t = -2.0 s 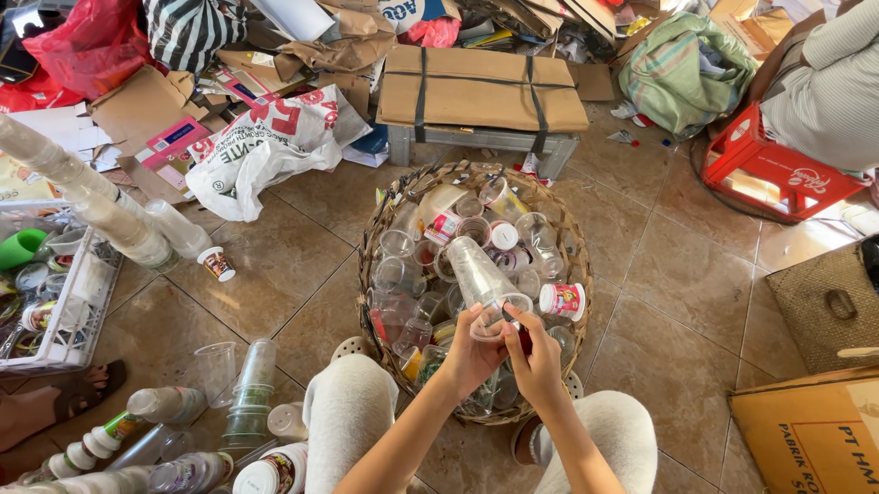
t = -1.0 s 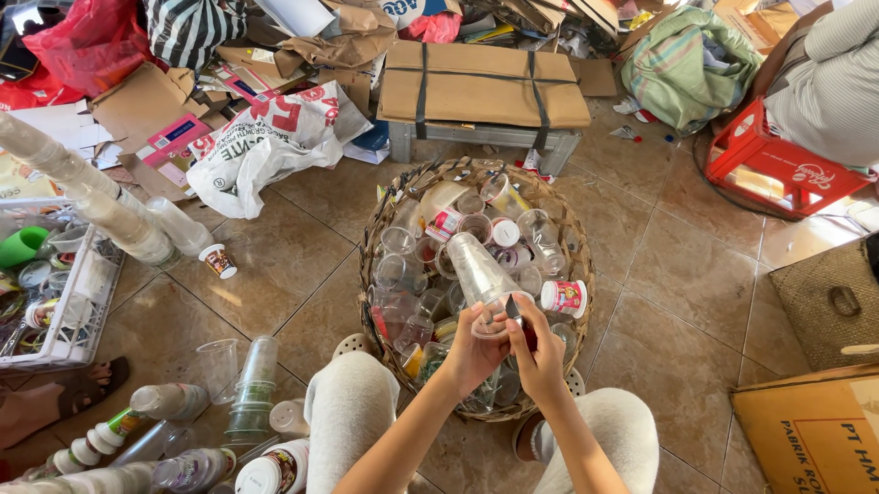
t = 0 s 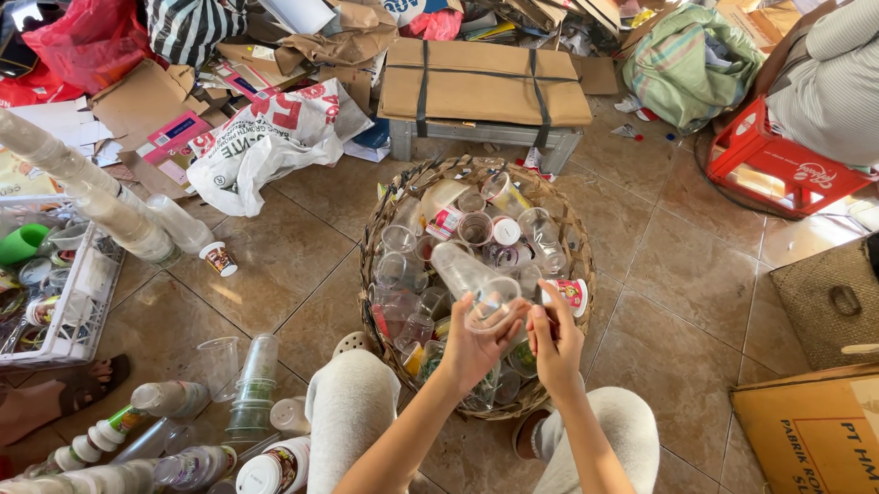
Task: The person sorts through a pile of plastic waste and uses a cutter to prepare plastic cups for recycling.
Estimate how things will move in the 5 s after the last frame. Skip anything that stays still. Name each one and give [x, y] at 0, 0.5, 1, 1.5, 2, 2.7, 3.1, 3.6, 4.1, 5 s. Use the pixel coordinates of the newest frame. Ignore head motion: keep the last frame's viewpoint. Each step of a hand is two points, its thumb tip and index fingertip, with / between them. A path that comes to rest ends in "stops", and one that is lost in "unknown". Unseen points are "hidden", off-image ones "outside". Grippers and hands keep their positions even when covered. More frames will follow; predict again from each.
clear plastic cup: [474, 283] [408, 263] [417, 260] [447, 262] [456, 270] [455, 275] [464, 276] [453, 272] [460, 276] [461, 277]
red-handled cutter knife: [545, 318] [540, 345] [539, 342] [527, 336] [515, 339] [526, 333] [527, 329] [514, 342] [531, 331] [545, 319]
left hand: [466, 293]/[506, 295] [404, 267]/[441, 255] [410, 269]/[441, 260] [436, 279]/[472, 267] [453, 295]/[481, 269] [458, 296]/[482, 275] [456, 287]/[485, 289] [444, 284]/[475, 277] [458, 292]/[486, 289] [463, 287]/[485, 287]
right hand: [541, 310]/[546, 285] [511, 322]/[507, 316] [507, 323]/[509, 325] [497, 327]/[498, 315] [499, 324]/[498, 307] [499, 322]/[517, 291] [504, 319]/[510, 292] [489, 332]/[489, 301] [508, 320]/[509, 291] [533, 310]/[534, 286]

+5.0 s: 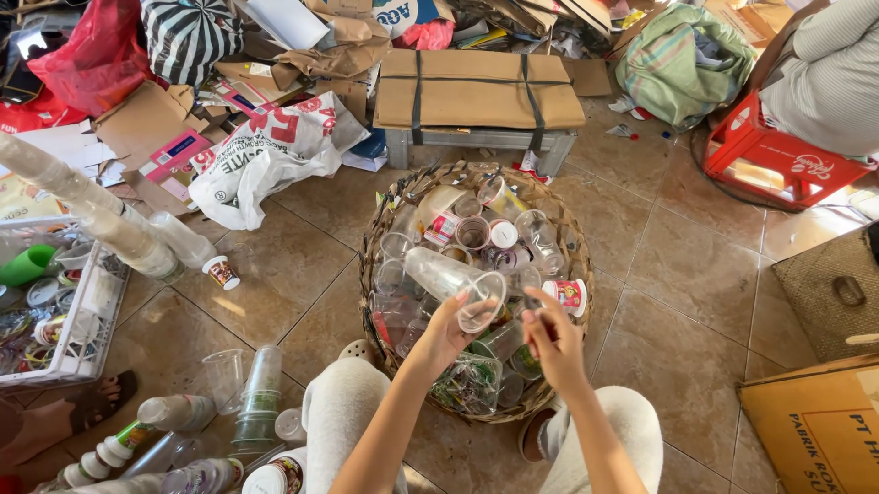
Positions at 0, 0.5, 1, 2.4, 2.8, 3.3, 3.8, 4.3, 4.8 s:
clear plastic cup: [456, 284] [455, 283] [432, 283] [412, 289] [419, 290] [415, 295] [415, 293] [417, 295] [427, 292]
red-handled cutter knife: [541, 322] [502, 350] [490, 359] [479, 369] [481, 371] [479, 369] [485, 355] [488, 345] [500, 343]
left hand: [458, 294]/[481, 293] [465, 320]/[456, 268] [417, 289]/[442, 263] [424, 306]/[418, 262] [437, 311]/[424, 262] [443, 317]/[419, 263] [441, 310]/[419, 266] [439, 302]/[423, 271] [439, 295]/[437, 275]
right hand: [529, 314]/[529, 290] [480, 343]/[475, 321] [464, 360]/[458, 331] [454, 368]/[443, 347] [462, 359]/[452, 344] [461, 358]/[446, 342] [461, 347]/[454, 330] [465, 340]/[463, 317] [475, 333]/[473, 309]

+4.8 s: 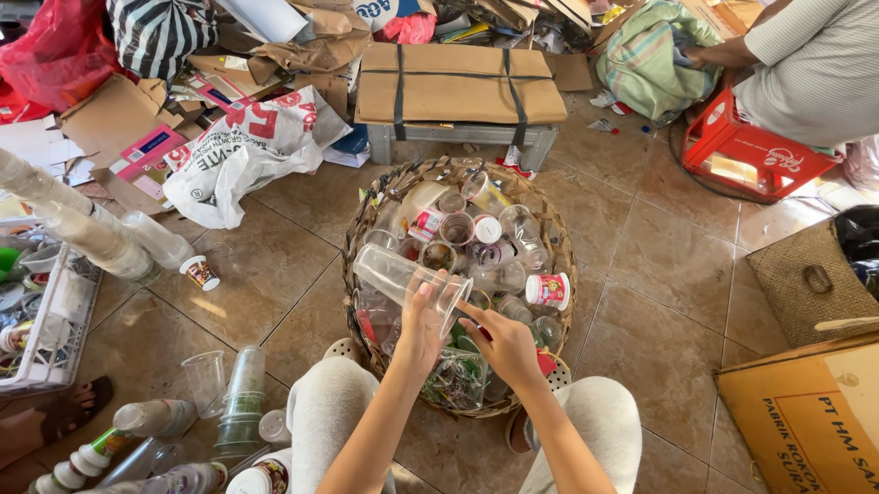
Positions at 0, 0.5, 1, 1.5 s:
red-handled cutter knife: [486, 333] [496, 329] [476, 351] [490, 336]
left hand: [425, 288]/[423, 268] [414, 282]/[440, 271] [409, 295]/[422, 275] [418, 281]/[437, 278]
right hand: [462, 325]/[459, 300] [469, 324]/[468, 298] [447, 354]/[441, 328] [465, 324]/[460, 299]

